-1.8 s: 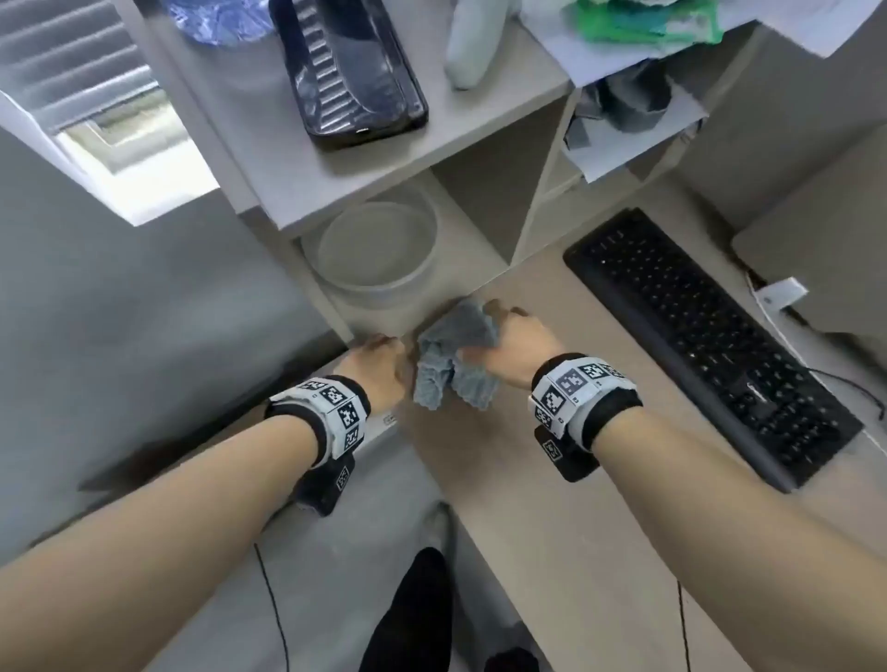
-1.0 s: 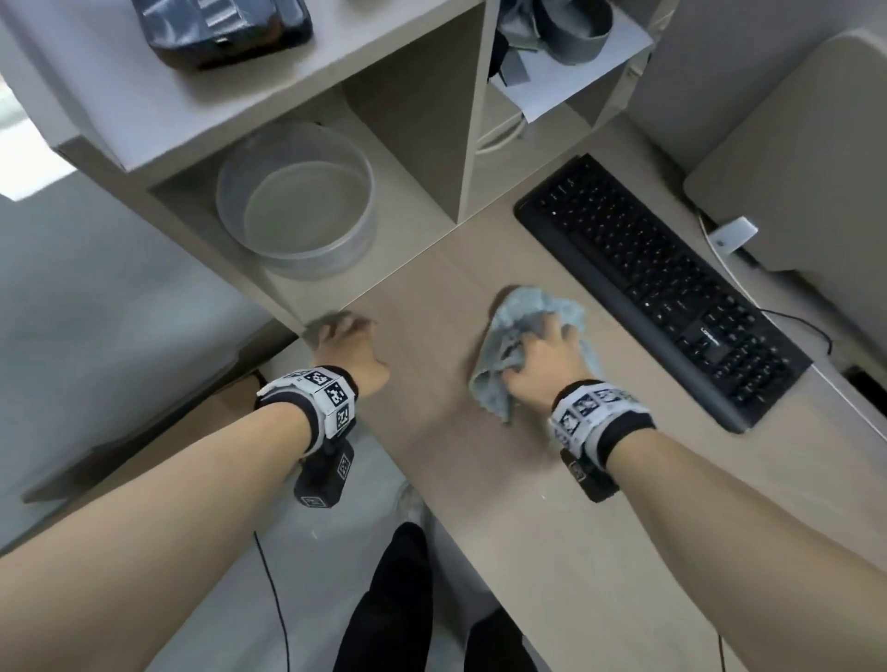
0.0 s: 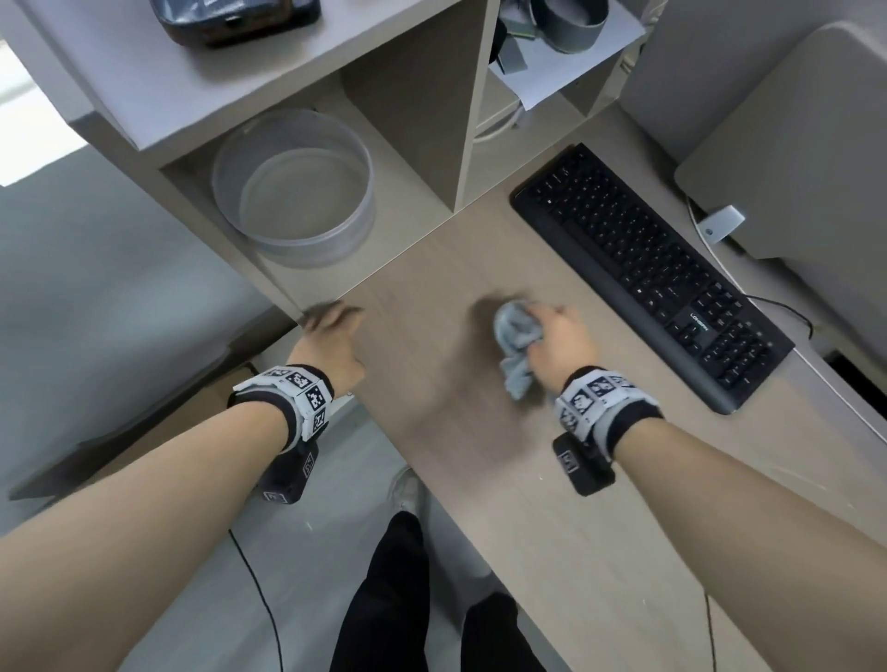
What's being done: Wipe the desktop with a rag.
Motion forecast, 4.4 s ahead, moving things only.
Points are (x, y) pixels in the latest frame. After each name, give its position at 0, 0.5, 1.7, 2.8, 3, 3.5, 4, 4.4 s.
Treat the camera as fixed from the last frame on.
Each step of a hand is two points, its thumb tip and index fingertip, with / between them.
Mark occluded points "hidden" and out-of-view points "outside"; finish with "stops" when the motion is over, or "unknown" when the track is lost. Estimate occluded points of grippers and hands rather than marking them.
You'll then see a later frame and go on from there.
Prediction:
light blue rag: (518, 344) (462, 414) (410, 313) (498, 251) (442, 266) (570, 369) (469, 520) (492, 505)
left hand: (345, 362)/(359, 310) (346, 396)/(341, 352) (297, 386)/(312, 341) (350, 355)/(361, 306) (353, 362)/(362, 308) (382, 393)/(391, 342) (401, 490)/(415, 428) (395, 491)/(416, 430)
right hand: (536, 345)/(518, 308) (484, 410)/(459, 374) (424, 314)/(419, 283) (490, 281)/(492, 239) (434, 324)/(426, 268) (590, 391)/(581, 342) (494, 537)/(465, 495) (513, 526)/(485, 480)

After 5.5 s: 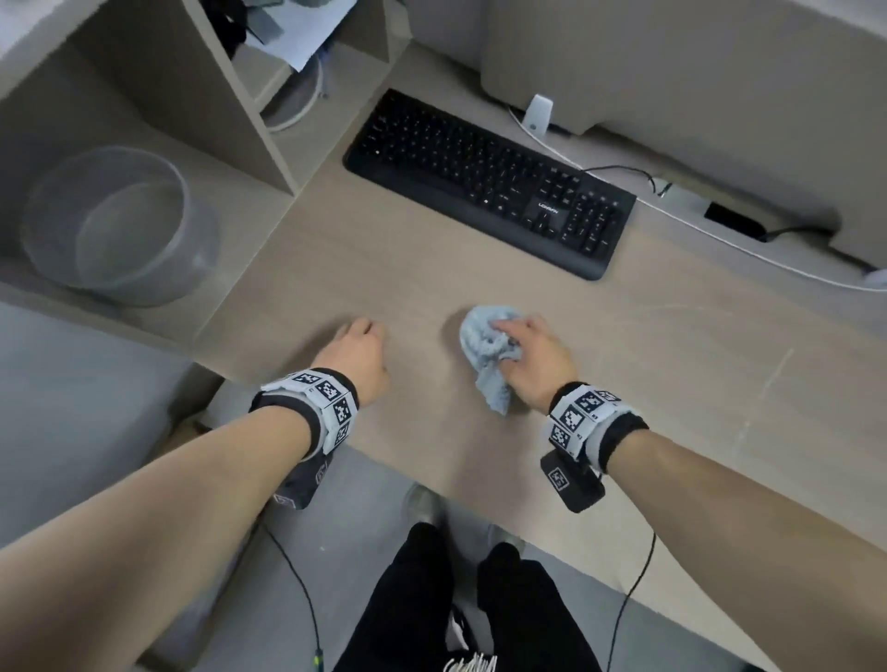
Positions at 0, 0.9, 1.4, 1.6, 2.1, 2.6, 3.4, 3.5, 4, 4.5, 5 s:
light blue rag: (491, 351) (585, 337) (534, 414) (637, 354) (611, 442) (578, 405) (472, 414) (470, 452) (801, 421) (720, 380) (742, 414)
left hand: (372, 366)/(378, 340) (484, 336)/(503, 300) (481, 340)/(503, 298) (475, 348)/(498, 302) (446, 406)/(479, 366) (430, 413)/(475, 371) (433, 391)/(454, 350) (443, 385)/(462, 343) (581, 386)/(605, 341) (595, 359)/(621, 320) (594, 360)/(620, 322)
right hand: (507, 360)/(493, 324) (608, 349)/(585, 317) (557, 456)/(528, 408) (655, 378)/(639, 338) (618, 469)/(618, 426) (588, 435)/(586, 389) (488, 461)/(469, 408) (488, 493)/(466, 450) (812, 445)/(815, 407) (723, 427)/(717, 377) (728, 455)/(745, 406)

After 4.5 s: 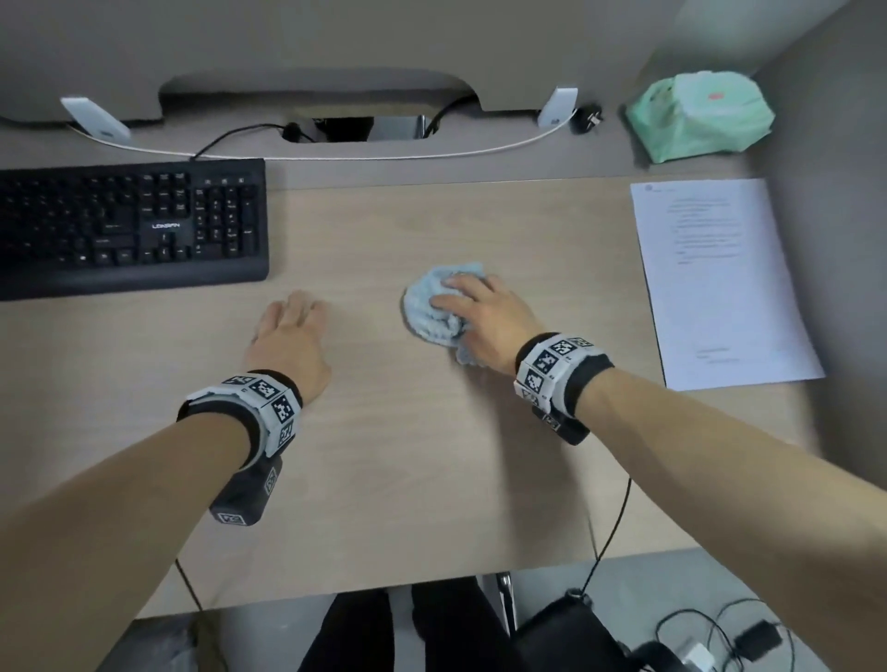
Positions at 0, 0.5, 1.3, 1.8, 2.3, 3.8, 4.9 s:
light blue rag: (442, 308) (473, 331) (368, 460) (380, 395) (521, 488) (340, 411) (549, 530)
left hand: (307, 362)/(318, 303) (307, 364)/(320, 305) (280, 416)/(319, 364) (273, 414)/(314, 356) (279, 414)/(311, 359) (199, 402)/(227, 350) (292, 462)/(318, 416)
right hand: (467, 351)/(440, 305) (479, 379)/(472, 322) (357, 525)/(367, 455) (370, 435)/(389, 388) (515, 516)/(532, 484) (326, 452)/(345, 402) (547, 571)/(570, 536)

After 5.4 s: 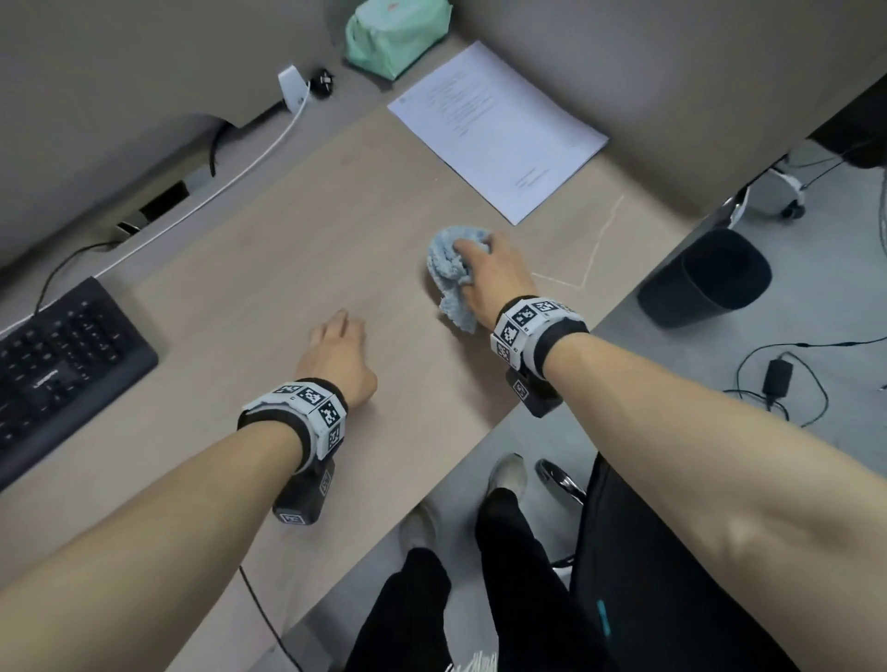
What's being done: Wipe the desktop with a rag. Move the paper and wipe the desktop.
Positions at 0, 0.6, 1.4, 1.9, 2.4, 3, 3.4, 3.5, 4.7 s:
light blue rag: (456, 272) (585, 259) (645, 227) (562, 276) (671, 260) (539, 243) (555, 234) stops
stack of white printed paper: (496, 132) (496, 132) (496, 132) (496, 132) (496, 132) (496, 132) (496, 132) (496, 132) (369, 149)
left hand: (355, 371)/(358, 318) (425, 303)/(424, 262) (448, 284)/(445, 244) (450, 287)/(444, 242) (445, 282)/(444, 241) (435, 256)/(443, 235) (460, 195)/(465, 189) (469, 192)/(470, 184) (349, 220)/(352, 197)
right hand: (473, 286)/(460, 252) (596, 273)/(589, 248) (650, 237)/(670, 219) (573, 297)/(558, 256) (679, 267)/(701, 257) (532, 254)/(547, 232) (595, 135)/(601, 160) (594, 134)/(598, 149) (475, 181)/(463, 169)

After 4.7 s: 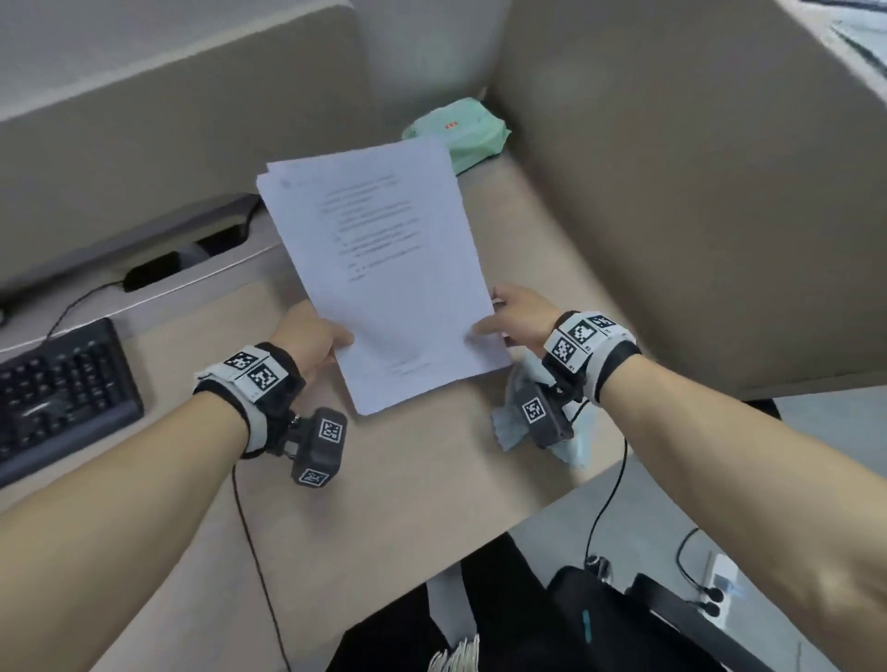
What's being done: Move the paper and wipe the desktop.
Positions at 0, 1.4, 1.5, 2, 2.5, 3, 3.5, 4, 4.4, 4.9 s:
light blue rag: (543, 413) (543, 413) (543, 413) (538, 405) (463, 360) (494, 281) (525, 247) (512, 216) (485, 238) (478, 232)
stack of white printed paper: (385, 273) (254, 421) (258, 428) stops
left hand: (346, 342)/(355, 321) (190, 447)/(199, 443) (194, 451)/(200, 450) (257, 379)/(231, 365) (344, 350)/(328, 320) (362, 325)/(338, 287) (382, 305)/(338, 260) stops
right hand: (477, 333)/(470, 316) (306, 399)/(302, 401) (311, 399)/(304, 401) (491, 372)/(515, 359) (444, 381)/(458, 357) (468, 320)/(469, 289) (489, 279)/(507, 247) (485, 253)/(485, 219) (452, 272)/(462, 234) (447, 265)/(455, 224)

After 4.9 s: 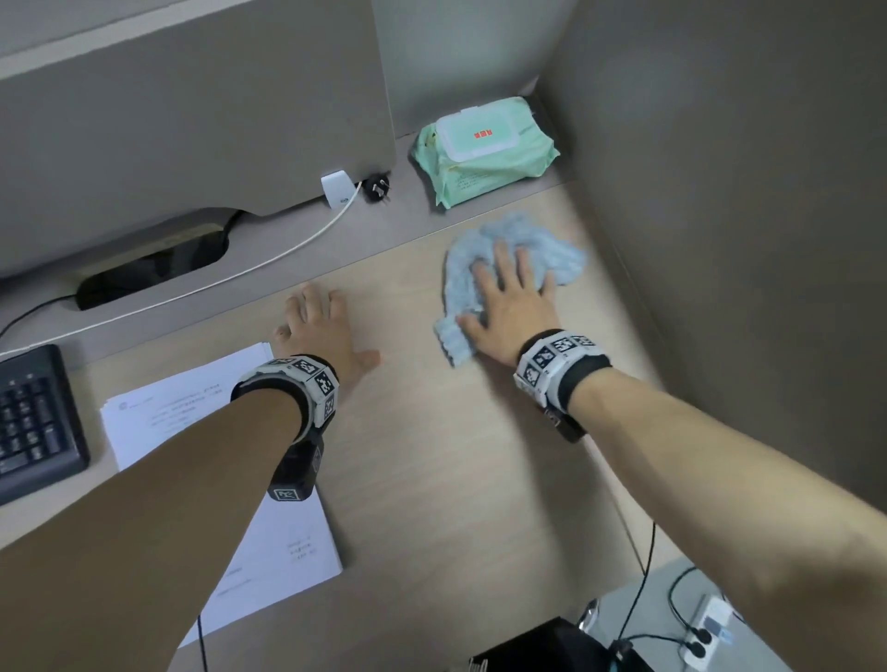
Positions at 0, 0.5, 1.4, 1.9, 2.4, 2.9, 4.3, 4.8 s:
light blue rag: (506, 280) (624, 380) (558, 488) (582, 337) (578, 243) (575, 245) (477, 175) (571, 235)
green wet wipes pack: (485, 150) (485, 150) (485, 150) (485, 150) (491, 147) (478, 184) (369, 255) (446, 249)
left hand: (378, 351)/(334, 293) (380, 354)/(333, 291) (396, 388)/(348, 317) (395, 323)/(355, 287) (490, 193)/(455, 112) (475, 210)/(448, 160) (362, 279)/(330, 235) (439, 272)/(409, 222)
right hand: (463, 315)/(479, 260) (574, 385)/(612, 346) (508, 472)/(555, 427) (526, 354)/(557, 302) (526, 294)/(540, 239) (528, 292)/(541, 238) (468, 247)/(451, 196) (543, 301)/(541, 254)

